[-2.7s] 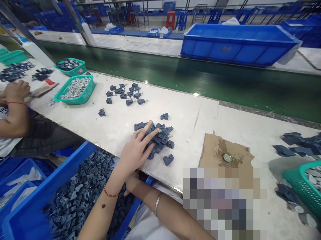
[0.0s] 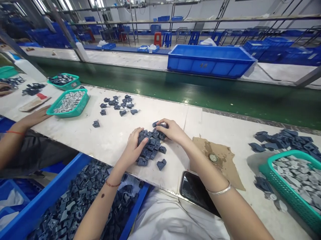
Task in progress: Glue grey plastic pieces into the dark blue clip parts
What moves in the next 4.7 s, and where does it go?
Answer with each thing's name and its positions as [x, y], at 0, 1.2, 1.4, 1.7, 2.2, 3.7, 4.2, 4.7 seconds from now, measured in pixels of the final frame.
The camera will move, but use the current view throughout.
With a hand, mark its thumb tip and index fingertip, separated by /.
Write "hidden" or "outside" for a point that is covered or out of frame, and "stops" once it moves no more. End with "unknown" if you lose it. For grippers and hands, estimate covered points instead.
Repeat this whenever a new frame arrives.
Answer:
dark blue clip part: hidden hidden hidden hidden hidden [181, 134] [189, 131] [202, 142]
left hand: [144, 136]/[144, 129] [117, 214]/[109, 200] [115, 215]/[109, 201] [111, 213]/[107, 201] [104, 200]/[105, 195] [186, 136]/[184, 131] [194, 131]/[190, 130] [206, 143]/[200, 139]
right hand: [156, 128]/[156, 126] [124, 220]/[110, 197] [123, 222]/[112, 199] [118, 210]/[117, 196] [112, 206]/[113, 197] unknown

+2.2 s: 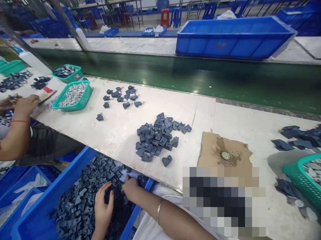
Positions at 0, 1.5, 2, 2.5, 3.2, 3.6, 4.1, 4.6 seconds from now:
dark blue clip part: hidden [190, 128] [199, 125] [214, 138] [215, 150] [212, 153] [213, 149] [226, 136]
small grey plastic piece: hidden hidden hidden hidden hidden hidden outside [259, 136]
left hand: [111, 190]/[112, 185] [195, 131]/[193, 125] [205, 126]/[200, 124] [219, 140]/[212, 135] [219, 154]/[219, 149] [214, 157]/[218, 151] [216, 153]/[214, 147] [234, 141]/[232, 134]

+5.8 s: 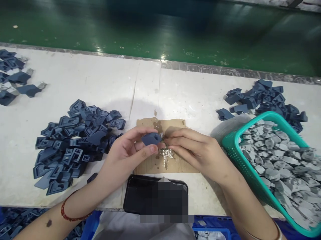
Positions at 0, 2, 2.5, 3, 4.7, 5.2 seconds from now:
dark blue clip part: [151, 139] [135, 112] [69, 91] [27, 78] [5, 99] [5, 99]
small grey plastic piece: [164, 141] hidden [113, 80] hidden hidden hidden
dark blue clip part: hidden hidden hidden hidden [115, 139] [126, 143]
left hand: [157, 143]/[157, 133] [144, 98]/[134, 118] [119, 86]/[121, 87] [53, 80]/[43, 72] [120, 148]/[122, 142] [127, 153]/[128, 132]

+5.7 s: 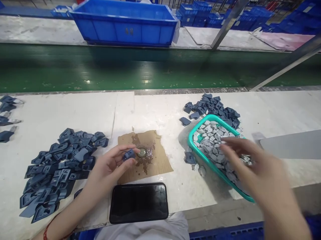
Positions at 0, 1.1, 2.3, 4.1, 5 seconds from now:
dark blue clip part: [128, 155] [125, 153] [129, 163] [123, 124] [123, 124]
small grey plastic piece: hidden [150, 146] [146, 160] [131, 124] [131, 124]
dark blue clip part: hidden hidden hidden [101, 144] [125, 156]
left hand: [136, 158]/[137, 151] [129, 155]/[132, 148] [132, 160]/[137, 162] [112, 143]/[112, 132] [131, 163]/[132, 150]

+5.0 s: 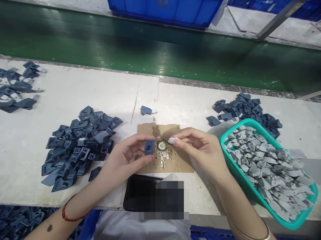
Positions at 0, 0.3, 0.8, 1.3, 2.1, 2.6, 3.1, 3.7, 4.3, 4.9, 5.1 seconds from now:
dark blue clip part: [149, 147] [146, 146] [144, 147] [149, 150] [151, 157] [148, 155] [152, 158] [132, 99] stops
small grey plastic piece: [173, 140] [168, 143] [173, 141] [172, 147] [165, 149] [160, 149] [161, 151] [137, 95] stops
dark blue clip part: hidden hidden hidden hidden hidden hidden hidden hidden [116, 122] [136, 155] [140, 155]
small grey plastic piece: hidden hidden hidden hidden hidden hidden hidden hidden hidden [243, 144] [203, 141]
left hand: [155, 155]/[156, 141] [151, 153]/[154, 136] [151, 151]/[150, 143] [151, 151]/[156, 144] [151, 160]/[156, 154] [153, 160]/[157, 148] [160, 159]/[160, 162] [133, 105]/[126, 92] [120, 126]/[121, 121] [141, 156]/[144, 149] [149, 157]/[149, 150]
right hand: [172, 141]/[173, 139] [167, 144]/[164, 146] [171, 142]/[171, 138] [172, 148]/[175, 147] [166, 145]/[171, 154] [159, 148]/[164, 155] [162, 153]/[170, 158] [229, 147]/[222, 145] [226, 145]/[222, 149] [241, 141]/[238, 132] [204, 139]/[198, 134]

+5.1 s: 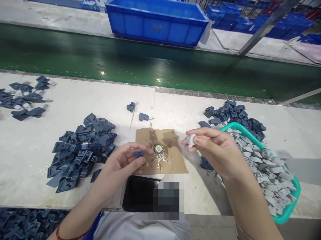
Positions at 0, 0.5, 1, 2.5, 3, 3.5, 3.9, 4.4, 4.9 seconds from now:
dark blue clip part: [139, 155] [143, 155] [142, 158] [142, 159] [144, 161] [152, 165] [151, 159] [134, 121] [134, 121]
small grey plastic piece: [191, 140] [161, 146] [158, 148] [150, 158] [154, 157] [159, 161] [160, 156] [141, 124] [141, 123]
left hand: [147, 156]/[146, 151] [148, 157]/[148, 148] [149, 160]/[146, 150] [145, 155]/[146, 155] [150, 164]/[149, 153] [154, 168]/[158, 164] [157, 162]/[160, 157] [135, 124]/[137, 117] [113, 133]/[110, 123]
right hand: [191, 138]/[187, 135] [162, 146]/[164, 152] [159, 148]/[161, 152] [158, 161]/[149, 160] [154, 157]/[153, 158] [157, 159]/[160, 164] [162, 156]/[160, 159] [216, 146]/[212, 152] [221, 137]/[222, 139]

